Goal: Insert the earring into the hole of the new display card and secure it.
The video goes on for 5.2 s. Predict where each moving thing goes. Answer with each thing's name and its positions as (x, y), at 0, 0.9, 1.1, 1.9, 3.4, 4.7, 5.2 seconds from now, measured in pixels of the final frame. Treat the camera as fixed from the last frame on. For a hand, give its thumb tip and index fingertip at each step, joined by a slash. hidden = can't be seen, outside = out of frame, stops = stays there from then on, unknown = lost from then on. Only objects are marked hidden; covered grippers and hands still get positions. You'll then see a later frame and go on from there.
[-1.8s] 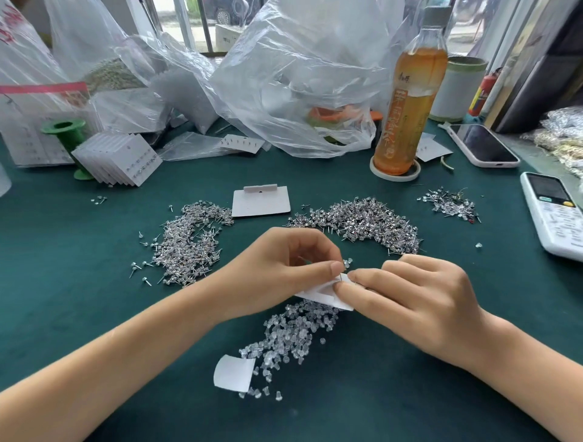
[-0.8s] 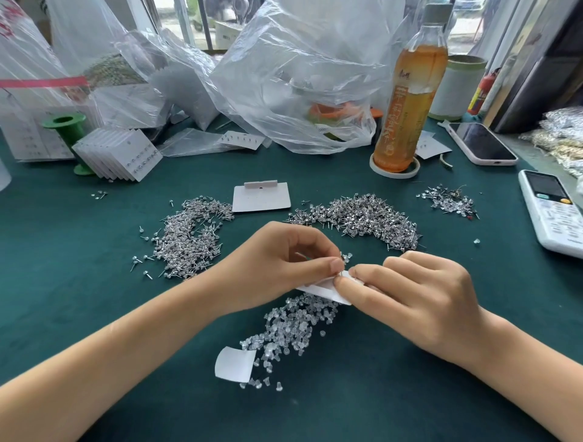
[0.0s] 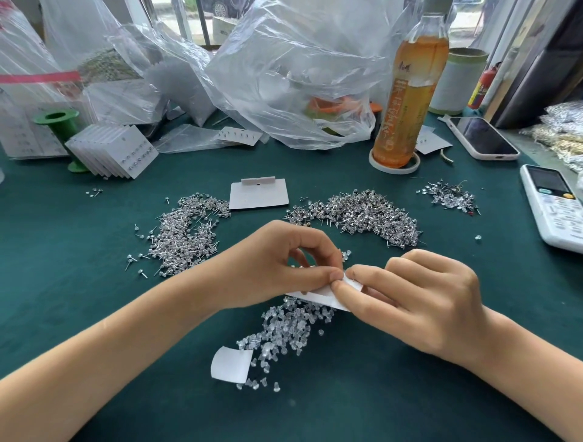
white earring display card: (326, 294) (372, 202) (366, 213) (308, 296) (305, 296) (297, 295) (297, 297)
left hand: (339, 276)/(343, 278) (330, 254)/(334, 252) (321, 245)/(322, 243) (340, 274)/(347, 263) (340, 282)/(353, 271) (336, 271)/(344, 253) (334, 278)/(341, 266)
right hand: (362, 263)/(341, 279) (388, 208)/(397, 211) (386, 217)/(391, 207) (351, 273)/(332, 283) (344, 273)/(327, 283) stops

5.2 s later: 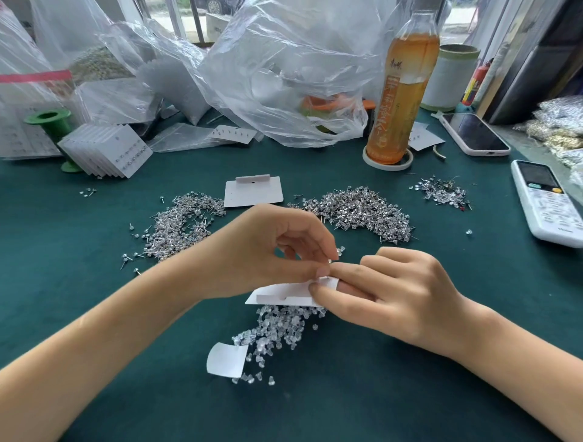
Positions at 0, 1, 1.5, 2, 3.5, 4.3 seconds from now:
white earring display card: (291, 293) (334, 222) (305, 209) (305, 209) (339, 244) (342, 241)
left hand: (327, 274)/(334, 261) (325, 249)/(326, 188) (303, 237)/(295, 173) (303, 237)/(295, 175) (342, 271)/(337, 195) (346, 270)/(336, 189)
right hand: (335, 267)/(318, 279) (364, 225)/(358, 211) (365, 216)/(372, 226) (357, 229)/(362, 222) (326, 248)/(327, 245) (345, 218)/(341, 203)

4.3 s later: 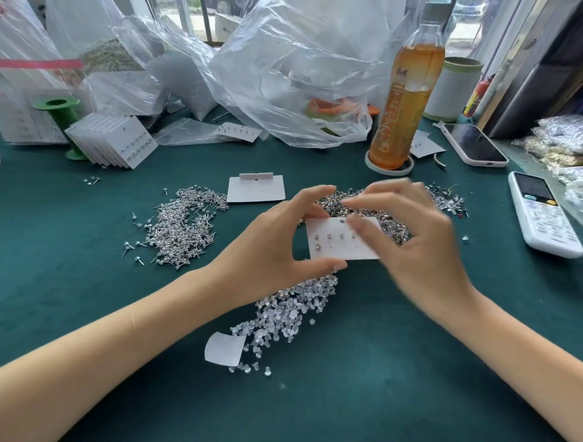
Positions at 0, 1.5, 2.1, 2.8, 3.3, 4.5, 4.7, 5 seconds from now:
white earring display card: (343, 239) (331, 232) (338, 240) (345, 244) (345, 238) (357, 222) (359, 219) (371, 207)
silver stud earring: (318, 247) (304, 240) (313, 248) (320, 254) (317, 246) hidden hidden hidden
silver stud earring: hidden (373, 219) (344, 232) (332, 246) (329, 244) hidden hidden hidden
left hand: (345, 267)/(339, 188) (330, 258)/(322, 189) (342, 267)/(334, 193) (348, 272)/(341, 193) (348, 264)/(335, 186) (350, 251)/(332, 177) (355, 253)/(336, 176) (352, 246)/(333, 166)
right hand: (347, 216)/(343, 201) (372, 220)/(376, 218) (342, 233)/(349, 233) (330, 246)/(336, 244) (334, 231)/(334, 225) (330, 247)/(329, 227) (335, 246)/(328, 225) (349, 237)/(344, 222)

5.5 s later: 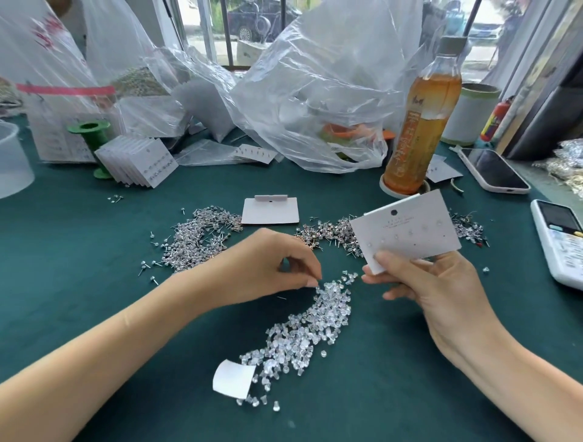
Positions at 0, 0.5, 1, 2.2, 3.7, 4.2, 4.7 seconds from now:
white earring display card: (405, 231) (386, 265) (347, 350) (347, 359) (346, 356) (348, 357) (346, 351)
left hand: (317, 283)/(323, 280) (320, 267)/(320, 267) (338, 292)/(338, 292) (345, 301)/(347, 301) (342, 298)/(342, 300) (347, 304)/(346, 302) (348, 300)/(347, 300)
right hand: (381, 258)/(378, 242) (363, 277)/(358, 274) (359, 297)/(345, 308) (353, 303)/(345, 311) (359, 297)/(346, 305) (361, 298)/(348, 307) (358, 294)/(347, 302)

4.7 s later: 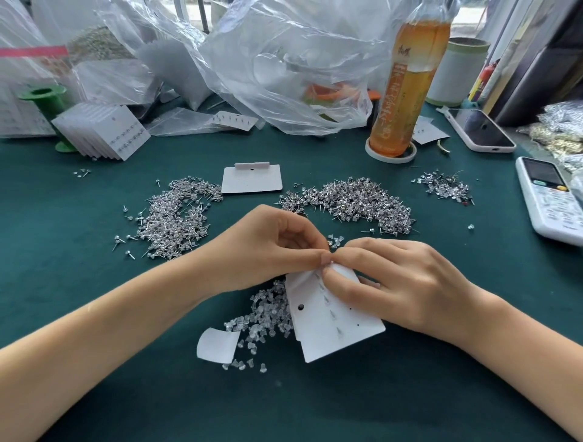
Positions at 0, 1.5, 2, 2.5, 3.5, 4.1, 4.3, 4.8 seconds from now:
white earring display card: (332, 311) (382, 192) (375, 199) (374, 200) (326, 298) (312, 310) stops
left hand: (332, 260)/(331, 261) (305, 239)/(305, 241) (304, 251)/(307, 250) (295, 249)/(309, 250) (305, 235)/(311, 226) (317, 270)/(322, 262) (321, 274)/(324, 268) (322, 272)/(326, 265)
right hand: (342, 254)/(332, 263) (371, 213)/(367, 193) (366, 215)/(362, 201) (366, 219)/(361, 202) (345, 259)/(334, 270) (342, 261)/(329, 279) (342, 265)/(332, 284) (340, 263)/(330, 279)

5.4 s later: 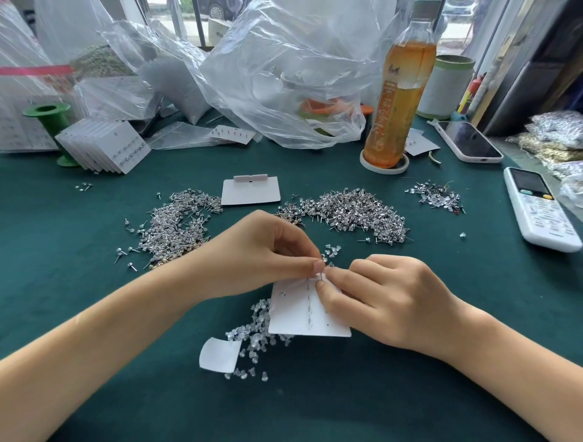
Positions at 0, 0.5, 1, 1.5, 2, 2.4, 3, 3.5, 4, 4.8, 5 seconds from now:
white earring display card: (309, 306) (311, 309) (313, 310) (341, 239) (335, 223) (316, 212) (307, 224) (329, 245) stops
silver stud earring: hidden hidden hidden hidden (318, 240) (287, 228) (280, 236) (301, 258) stops
silver stud earring: hidden hidden hidden hidden hidden (300, 225) (293, 233) (313, 255) stops
silver stud earring: hidden hidden hidden hidden hidden hidden (366, 225) (331, 248) (329, 252) stops
left hand: (325, 269)/(326, 273) (328, 271)/(328, 276) (331, 276)/(332, 281) (311, 196)/(326, 216) (321, 225)/(314, 188) (326, 241)/(307, 179) (315, 247)/(302, 192) (336, 273)/(325, 212) stops
right hand: (340, 275)/(330, 282) (343, 274)/(331, 284) (343, 272)/(330, 283) (336, 249)/(337, 248) (351, 227)/(342, 229) (367, 209)/(370, 220) (367, 227)/(368, 226) (336, 255)/(340, 250) (336, 255)/(339, 254) (374, 235)/(378, 231) (372, 238)/(374, 236)

